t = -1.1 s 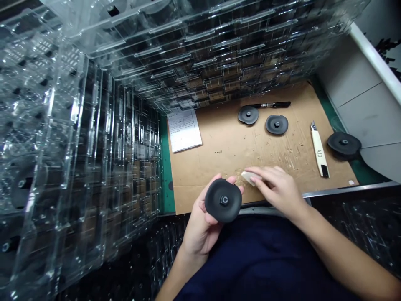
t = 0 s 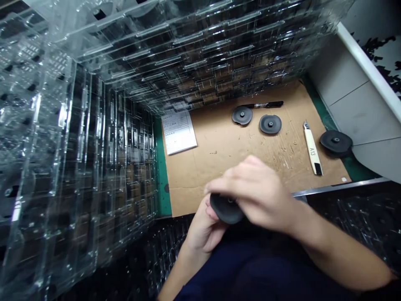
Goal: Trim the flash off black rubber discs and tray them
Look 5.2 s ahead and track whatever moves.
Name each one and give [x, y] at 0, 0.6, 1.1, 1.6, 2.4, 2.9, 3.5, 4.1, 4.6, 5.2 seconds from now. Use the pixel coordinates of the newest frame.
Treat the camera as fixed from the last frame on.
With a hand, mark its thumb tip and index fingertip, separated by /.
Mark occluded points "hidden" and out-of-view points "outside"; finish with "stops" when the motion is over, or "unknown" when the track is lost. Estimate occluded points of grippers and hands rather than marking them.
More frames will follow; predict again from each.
black rubber disc: [227, 207] [226, 201] [225, 203] [223, 197] [224, 191] [230, 201] [238, 219] [233, 203] [235, 206] [229, 199]
cream wedge-shaped sponge: hidden [241, 189] [240, 194] [237, 195] [252, 182] [221, 185] hidden hidden [236, 186] [241, 165]
left hand: [216, 208]/[230, 187] [219, 211]/[225, 179] [219, 218]/[221, 178] [218, 213]/[218, 176] [212, 199]/[222, 173] [229, 199]/[227, 177] [240, 212]/[237, 187] [218, 204]/[234, 179] [235, 206]/[239, 189] [215, 201]/[230, 179]
right hand: [232, 191]/[215, 190] [256, 198]/[238, 188] [252, 200]/[228, 197] [249, 195]/[230, 190] [256, 182]/[249, 174] [235, 199]/[219, 190] [239, 210]/[215, 210] [250, 183]/[241, 179] [242, 194]/[222, 197] [245, 170]/[233, 167]

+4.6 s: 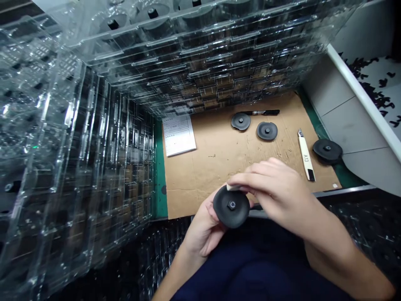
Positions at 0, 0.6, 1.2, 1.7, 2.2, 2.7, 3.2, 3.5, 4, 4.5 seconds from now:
black rubber disc: [231, 206] [225, 199] [224, 183] [227, 188] [230, 197] [222, 192] [224, 193] [223, 193] [214, 207] [210, 224]
cream wedge-shaped sponge: [232, 186] [238, 167] [210, 194] [241, 188] [233, 173] [243, 171] [251, 169] [224, 180] [237, 175] [231, 178]
left hand: [231, 206]/[235, 190] [212, 200]/[226, 180] [219, 195]/[221, 177] [227, 192]/[221, 167] [228, 190]/[232, 175] [204, 191]/[225, 174] [207, 194]/[228, 175] [214, 195]/[223, 180] [199, 212]/[216, 184] [186, 223]/[213, 200]
right hand: [237, 194]/[219, 197] [242, 172]/[230, 168] [235, 202]/[219, 188] [249, 191]/[234, 184] [234, 178]/[215, 182] [239, 187]/[232, 185] [252, 168]/[245, 160] [229, 181]/[214, 176] [239, 171]/[232, 169] [243, 193]/[234, 189]

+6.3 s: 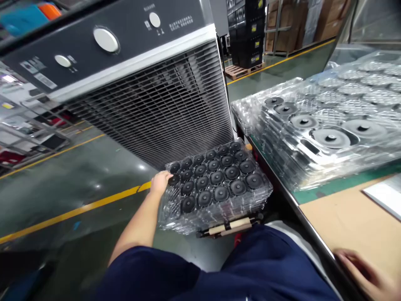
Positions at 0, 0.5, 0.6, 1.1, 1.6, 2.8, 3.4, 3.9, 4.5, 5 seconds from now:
cream wedge-shaped sponge: outside outside outside outside outside outside outside outside outside [394, 250]
left hand: [172, 176]/[170, 172] [175, 175]/[169, 168] [183, 172]/[174, 162] [343, 230]/[375, 254] [364, 232]/[381, 235] outside outside outside outside outside

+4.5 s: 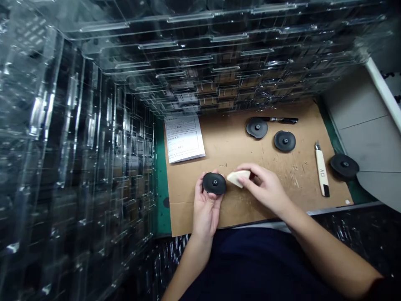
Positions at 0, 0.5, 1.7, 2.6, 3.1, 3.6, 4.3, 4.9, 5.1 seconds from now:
cream wedge-shaped sponge: [237, 177] [223, 198] [227, 186] [230, 226] [270, 222] [274, 206] [276, 192] [261, 246] [276, 210]
black rubber disc: [214, 183] [215, 181] [216, 182] [224, 206] [273, 250] [284, 276] [294, 233] [290, 248] [293, 246]
left hand: [213, 192]/[205, 175] [214, 190]/[206, 175] [214, 191]/[207, 173] [226, 213]/[219, 187] [271, 280]/[249, 208] [289, 279]/[270, 219] [266, 234]/[258, 191] [296, 284]/[259, 205] [277, 259]/[254, 201]
right hand: [239, 181]/[234, 176] [227, 188]/[220, 186] [229, 181]/[221, 178] [230, 220]/[215, 220] [297, 244]/[276, 235] [298, 272]/[273, 275] [288, 198]/[277, 186] [299, 266]/[282, 263] [308, 233]/[293, 220]

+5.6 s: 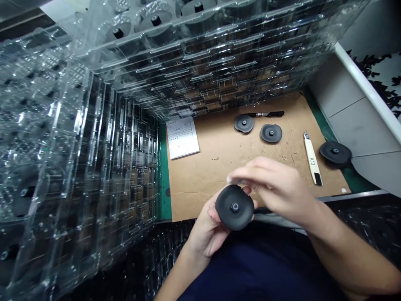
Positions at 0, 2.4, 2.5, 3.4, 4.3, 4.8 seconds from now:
cream wedge-shaped sponge: [231, 180] hidden [241, 168] [201, 184] [254, 179] [230, 196]
black rubber disc: [234, 207] [230, 217] [227, 207] [222, 178] [225, 195] [223, 189]
left hand: [216, 209]/[234, 188] [217, 206]/[236, 194] [210, 208]/[232, 185] [222, 198]/[219, 174] [212, 201]/[223, 176] [222, 199]/[214, 171]
right hand: [250, 182]/[232, 182] [235, 201]/[215, 203] [247, 171]/[233, 168] [224, 206]/[206, 193] [257, 180]/[250, 174] [247, 207]/[232, 193]

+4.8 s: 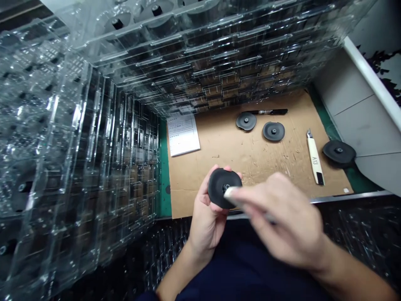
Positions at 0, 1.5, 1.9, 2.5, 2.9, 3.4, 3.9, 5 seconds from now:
cream wedge-shaped sponge: [232, 195] [216, 198] [209, 219] [238, 218] [248, 205] [245, 179] stops
black rubber disc: [225, 188] [229, 187] [227, 203] [222, 233] [208, 231] [210, 229] [210, 225] [208, 230]
left hand: [224, 198]/[216, 169] [234, 208]/[227, 181] unknown
right hand: [249, 206]/[234, 192] [240, 209]/[219, 204] [234, 218]/[215, 213] [245, 232]/[230, 215] [252, 205]/[241, 197] [252, 183]/[245, 172] [256, 185]/[250, 174] [246, 179]/[243, 175]

